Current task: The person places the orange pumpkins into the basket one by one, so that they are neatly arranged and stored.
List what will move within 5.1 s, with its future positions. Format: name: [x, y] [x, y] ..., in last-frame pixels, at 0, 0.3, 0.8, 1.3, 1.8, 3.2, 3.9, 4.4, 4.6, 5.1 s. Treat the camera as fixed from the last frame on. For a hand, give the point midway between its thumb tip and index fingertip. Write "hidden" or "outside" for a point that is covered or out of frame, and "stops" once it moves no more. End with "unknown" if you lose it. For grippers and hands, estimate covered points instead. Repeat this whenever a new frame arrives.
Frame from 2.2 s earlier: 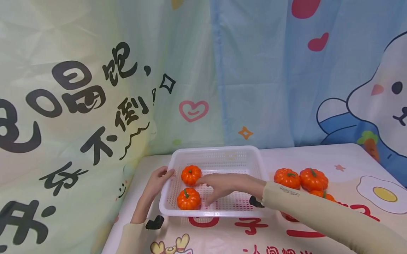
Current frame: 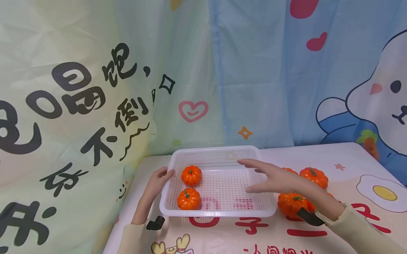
small orange pumpkin: [320, 205] [320, 205] [320, 205] [320, 205] [320, 205] [320, 205] [323, 205] [326, 205] [326, 203] [327, 201]
right hand: [246, 173] [254, 171] [277, 170] [298, 173] [319, 174] [324, 198] [325, 199] [325, 198] [325, 197] [327, 195]

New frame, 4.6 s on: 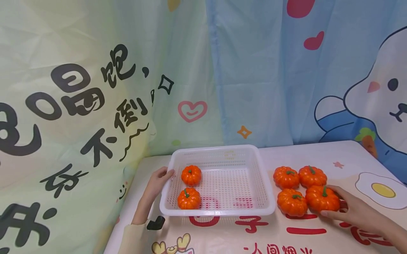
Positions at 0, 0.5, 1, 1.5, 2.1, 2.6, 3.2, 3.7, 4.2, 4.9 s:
small orange pumpkin: [322, 200] [324, 197] [322, 192] [319, 187] [309, 181] [295, 175] [277, 170] [263, 167] [249, 162] [232, 160]
right hand: [324, 195] [326, 193] [324, 189] [322, 184] [311, 179] [299, 173] [282, 168] [268, 166] [253, 161] [236, 161]

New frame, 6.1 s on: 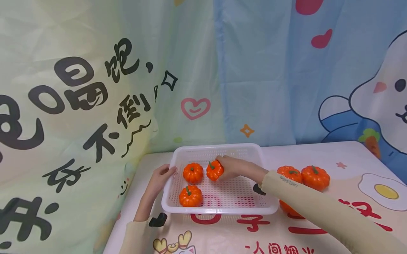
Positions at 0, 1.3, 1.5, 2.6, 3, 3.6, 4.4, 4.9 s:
right hand: [221, 169] [218, 171] [218, 171] [223, 171] [227, 168] [231, 159] [257, 157] [283, 156]

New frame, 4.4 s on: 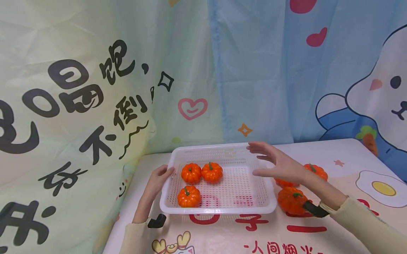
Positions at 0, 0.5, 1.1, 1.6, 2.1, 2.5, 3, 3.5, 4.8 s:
right hand: [254, 157] [280, 155] [306, 155] [313, 165] [313, 173] [315, 175] [316, 175] [318, 174] [317, 166]

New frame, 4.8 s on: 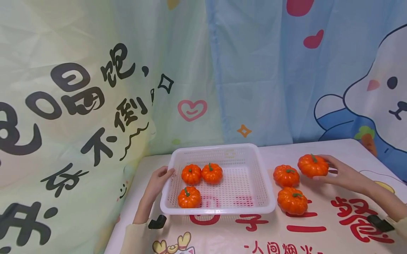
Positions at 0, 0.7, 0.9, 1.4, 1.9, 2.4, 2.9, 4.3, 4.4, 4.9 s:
small orange pumpkin: [313, 167] [301, 164] [297, 163] [291, 162] [285, 161] [275, 159] [264, 158] [223, 167] [221, 169] [213, 186]
right hand: [317, 166] [305, 163] [301, 163] [296, 162] [290, 160] [281, 160] [270, 158] [227, 168] [225, 170] [217, 183]

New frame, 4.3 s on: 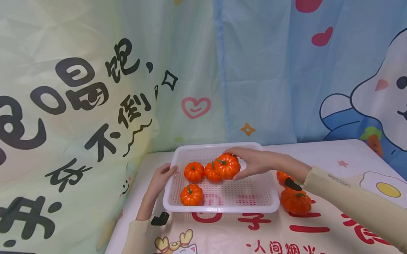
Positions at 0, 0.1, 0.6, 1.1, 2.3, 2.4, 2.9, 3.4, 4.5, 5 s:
small orange pumpkin: [226, 166] [224, 168] [216, 184] [215, 193] stops
right hand: [231, 167] [228, 169] [220, 182] [219, 191] [220, 192] [219, 192] [220, 190] [225, 186] [241, 168] [258, 170]

